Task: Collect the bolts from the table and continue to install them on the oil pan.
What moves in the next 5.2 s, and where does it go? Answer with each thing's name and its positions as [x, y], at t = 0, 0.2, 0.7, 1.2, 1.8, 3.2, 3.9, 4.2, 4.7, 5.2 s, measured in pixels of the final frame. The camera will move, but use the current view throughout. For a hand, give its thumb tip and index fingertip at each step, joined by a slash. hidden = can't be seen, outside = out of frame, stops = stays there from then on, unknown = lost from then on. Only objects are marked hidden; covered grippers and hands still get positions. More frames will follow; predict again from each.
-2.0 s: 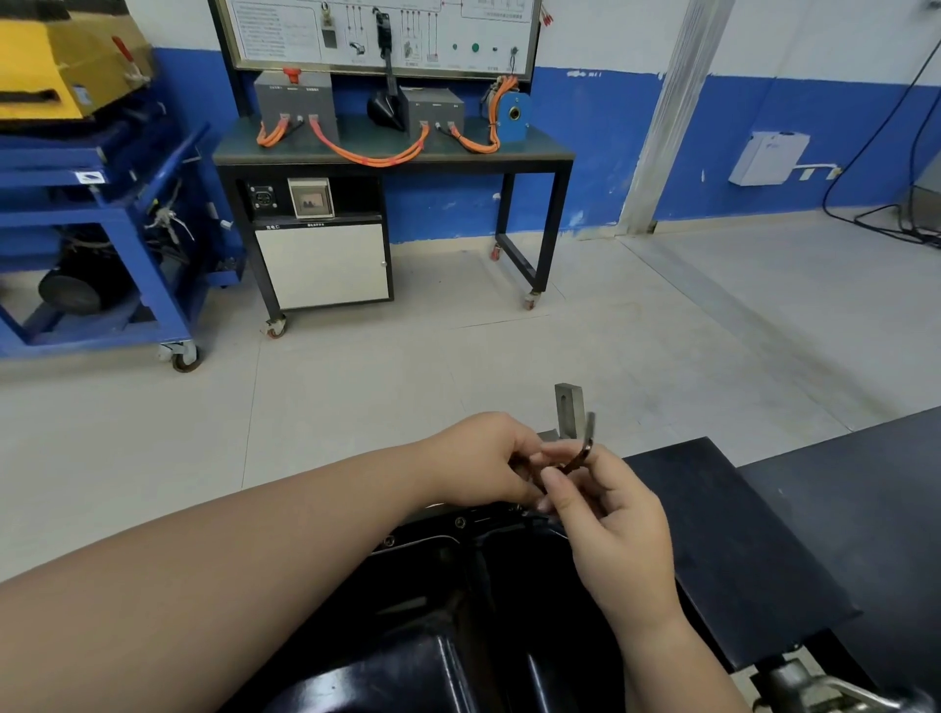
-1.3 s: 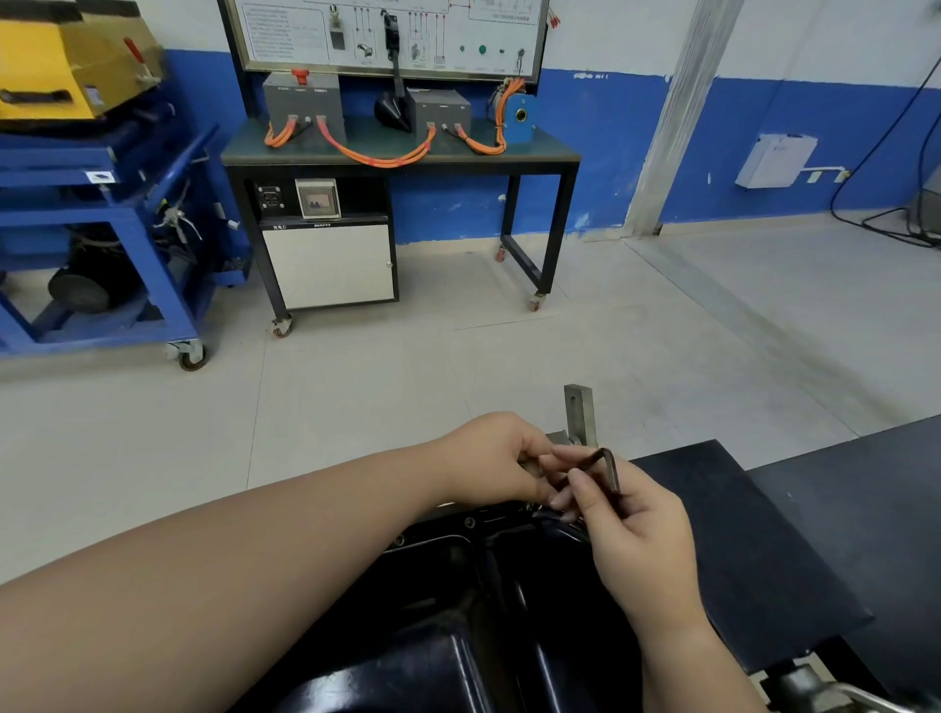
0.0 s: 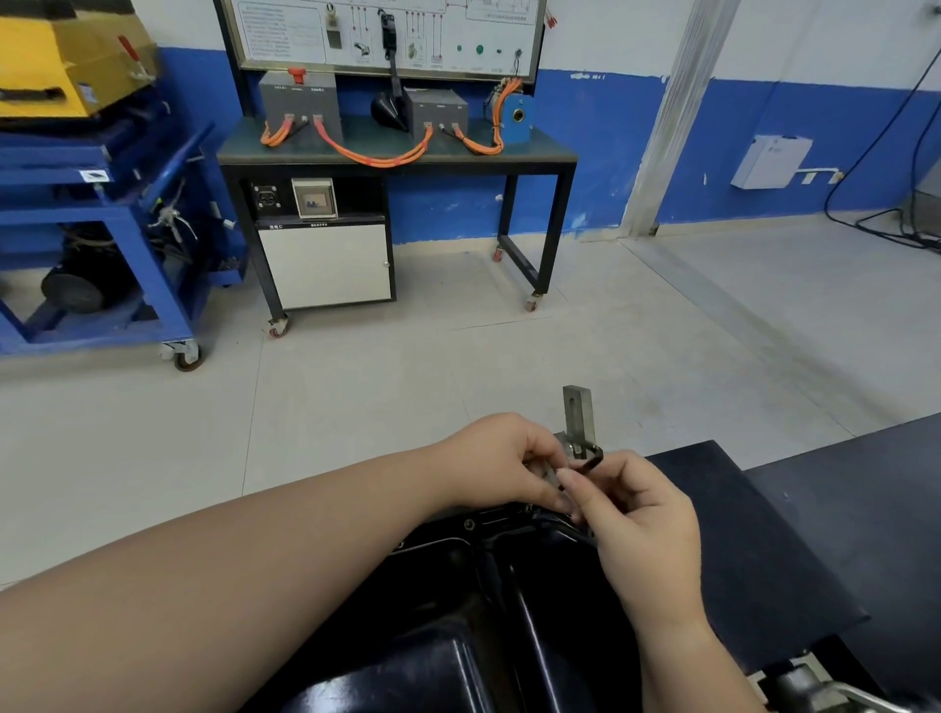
black L-shaped hex key: [585, 465] [593, 461] [600, 469] [592, 476] [577, 477] [575, 464] [592, 470] [607, 479] [672, 466] [669, 474]
left hand: [574, 506]/[564, 492] [569, 500]/[563, 496] [570, 495]/[558, 493] [568, 502]/[560, 494] [561, 506]/[553, 501] [553, 497]/[545, 511] [572, 398]/[581, 455] [584, 393]/[597, 454] [613, 480]/[623, 492] [610, 503]/[622, 507]
right hand: [558, 475]/[567, 484] [567, 473]/[558, 461] [560, 474]/[558, 468] [551, 479]/[567, 491] [553, 480]/[546, 468] [548, 457]/[564, 486] [544, 480]/[542, 461] [548, 478]/[545, 477] [607, 469]/[615, 461] [632, 473]/[631, 498]

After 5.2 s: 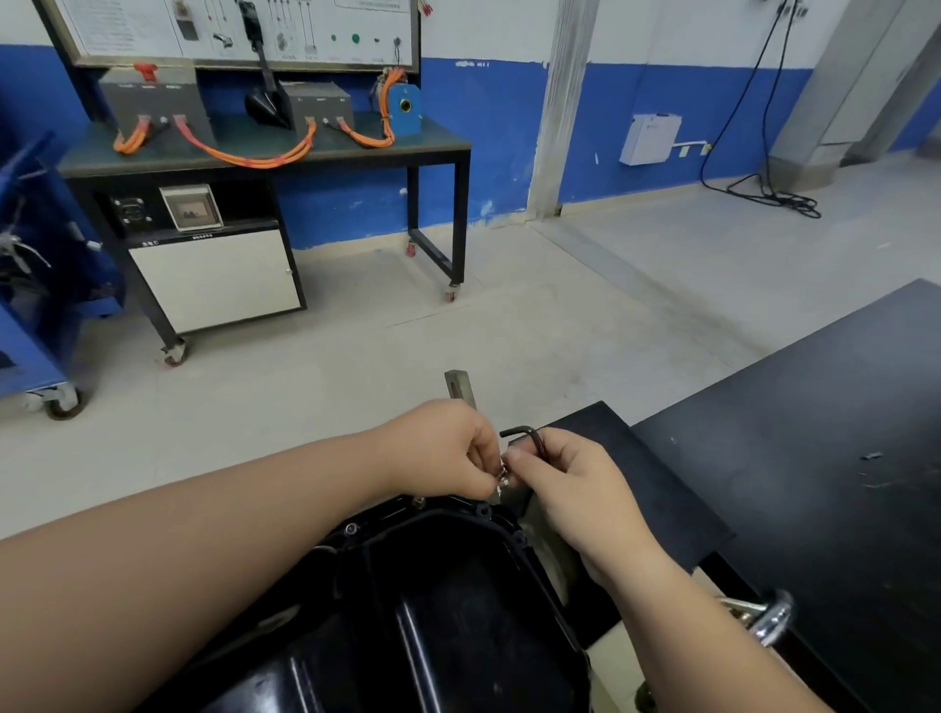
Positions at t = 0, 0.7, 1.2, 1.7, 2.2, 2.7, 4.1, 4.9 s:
black L-shaped hex key: [537, 442] [568, 469] [548, 462] [543, 466] [532, 469] [532, 461] [520, 460] [535, 459]
silver socket-head bolt: [500, 479] [495, 493] [495, 491] [493, 497] [490, 500] [491, 502] hidden [484, 512]
left hand: [490, 482]/[499, 483] [489, 501]/[495, 496] [493, 500]/[495, 494] [491, 503]/[497, 496] [489, 501]/[496, 496] [491, 506]/[494, 504] [511, 510]/[495, 502] [506, 499]/[495, 495]
right hand: [504, 448]/[505, 473] [587, 444]/[558, 454] [562, 441]/[539, 461] [552, 441]/[535, 467] [533, 455]/[522, 466] [514, 467]/[500, 469] [489, 478]/[503, 488] [514, 474]/[491, 465]

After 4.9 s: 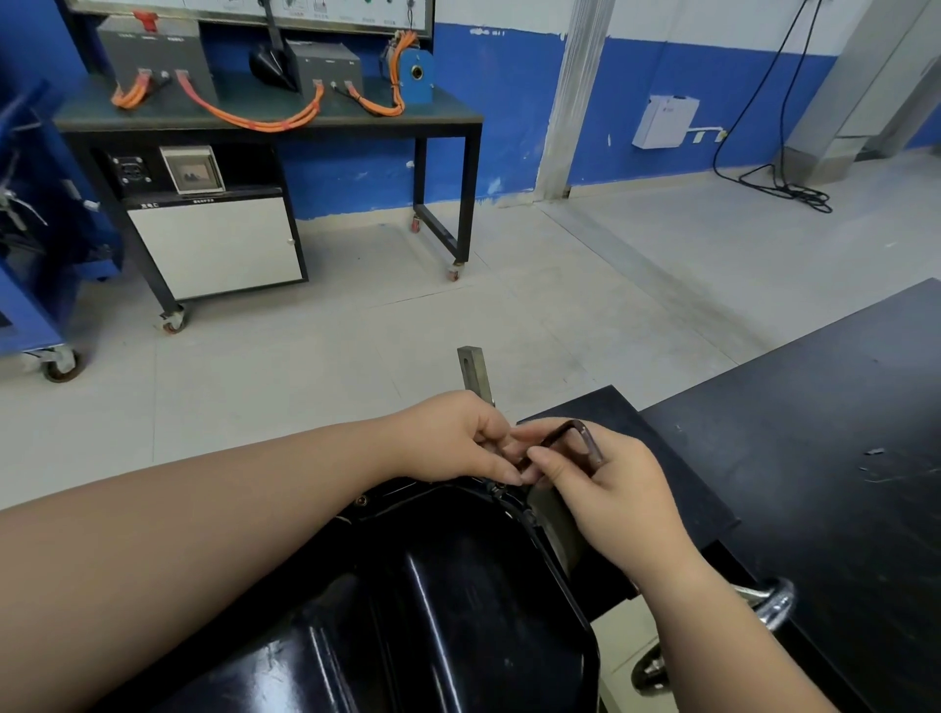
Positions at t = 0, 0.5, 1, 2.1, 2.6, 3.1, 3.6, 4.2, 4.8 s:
left hand: [518, 478]/[507, 472] [525, 484]/[512, 471] [527, 484]/[514, 477] [526, 481]/[517, 471] [531, 483]/[528, 469] [527, 478]/[522, 468] [529, 479]/[519, 471] stops
right hand: [530, 452]/[510, 442] [506, 456]/[508, 456] [500, 461]/[521, 467] [520, 451]/[515, 447] [528, 456]/[508, 433] [522, 460]/[506, 439] [518, 464]/[509, 450] [519, 465]/[506, 452] [533, 459]/[509, 440]

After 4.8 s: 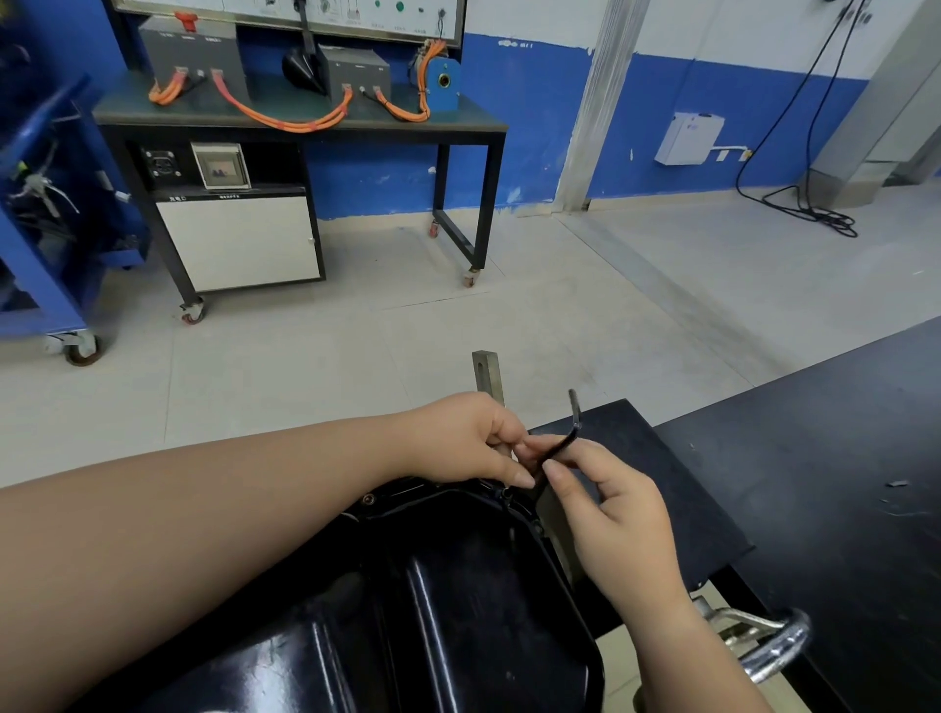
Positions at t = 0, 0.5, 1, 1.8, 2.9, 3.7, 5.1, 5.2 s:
black L-shaped hex key: [559, 445] [562, 445] [559, 448] [558, 464] [559, 454] [569, 454] outside outside
left hand: [530, 481]/[525, 477] [533, 484]/[521, 480] [535, 484]/[521, 484] [541, 488]/[536, 480] [530, 486]/[523, 483] [534, 488]/[524, 480] outside outside
right hand: [545, 467]/[521, 446] [535, 463]/[517, 443] [534, 467]/[516, 445] [526, 468]/[541, 483] [519, 458]/[519, 444] [540, 425]/[524, 402] [470, 712]/outside outside

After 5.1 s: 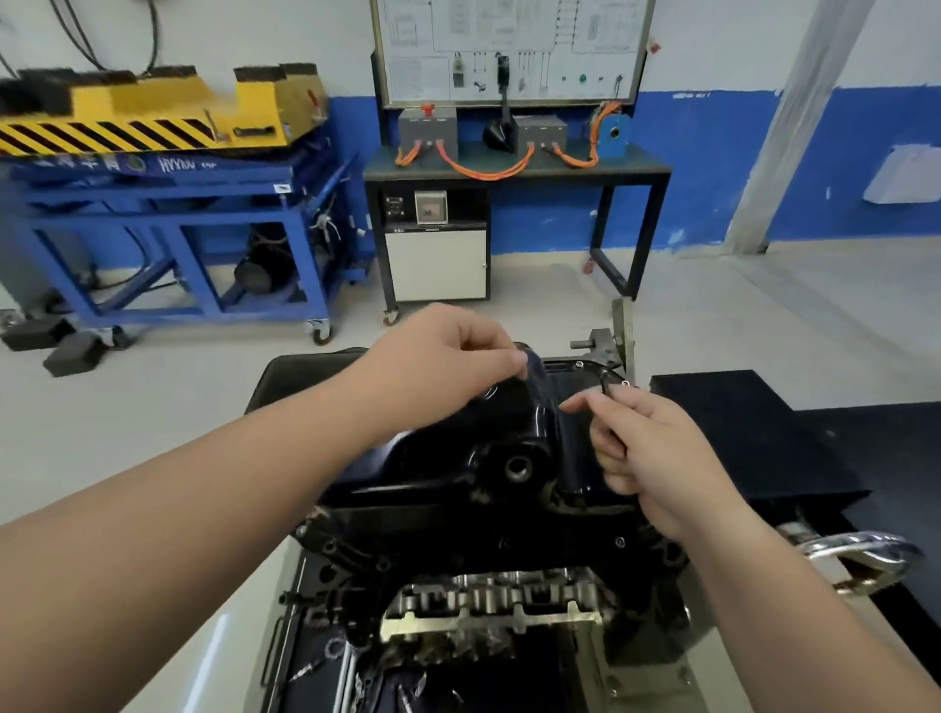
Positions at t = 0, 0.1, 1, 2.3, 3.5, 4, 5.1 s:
black L-shaped hex key: [606, 385] [602, 405] outside [591, 633] [681, 602] [660, 610] [632, 564]
left hand: [527, 351]/[524, 380] [526, 381]/[529, 420] [640, 703]/outside [549, 536]/[577, 590] [577, 559]/[581, 563] [575, 544]/[573, 533] [580, 539]/[583, 535]
right hand: [587, 388]/[559, 406] [579, 405]/[555, 424] outside [556, 651]/[545, 644] [682, 615]/[636, 598] [681, 604]/[649, 596] [630, 551]/[610, 563]

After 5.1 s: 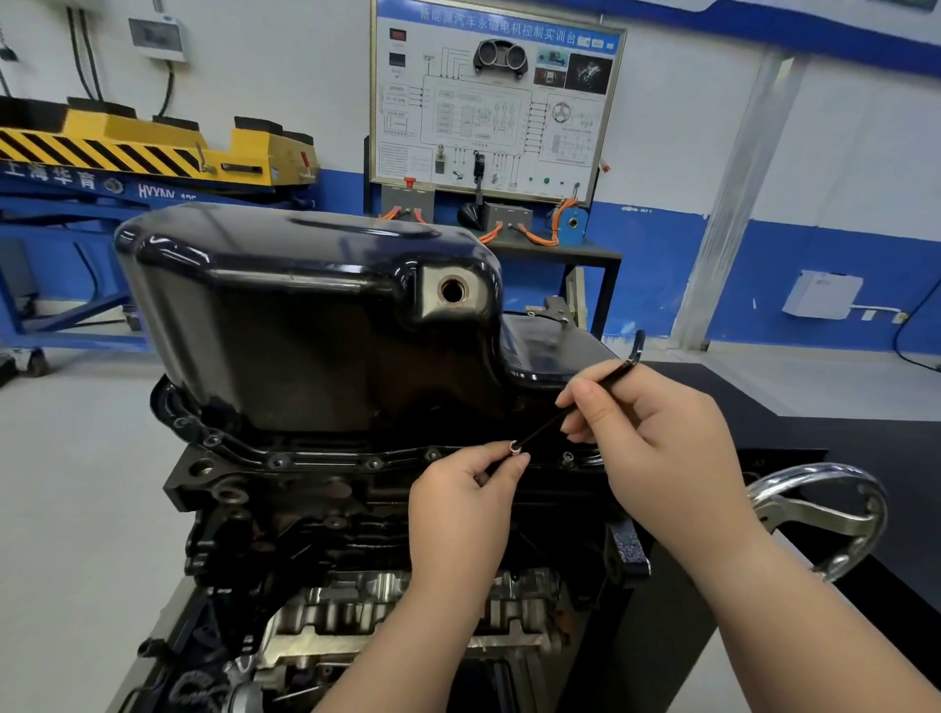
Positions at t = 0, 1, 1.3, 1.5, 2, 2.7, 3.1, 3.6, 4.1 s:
black L-shaped hex key: [581, 397] [575, 369] [568, 371] [572, 382] [566, 372] [542, 359] [538, 348] [545, 349] [539, 360]
left hand: [524, 450]/[528, 441] [518, 434]/[521, 428] [519, 432]/[521, 435] [517, 436]/[518, 436] [526, 437]/[521, 435] [531, 421]/[533, 428] stops
right hand: [578, 381]/[555, 400] [567, 348]/[552, 378] [558, 354]/[544, 379] [565, 365]/[548, 390] [550, 359]/[547, 388] [524, 365]/[523, 371] [530, 369]/[509, 357] [517, 365]/[528, 365] [507, 368]/[540, 373]

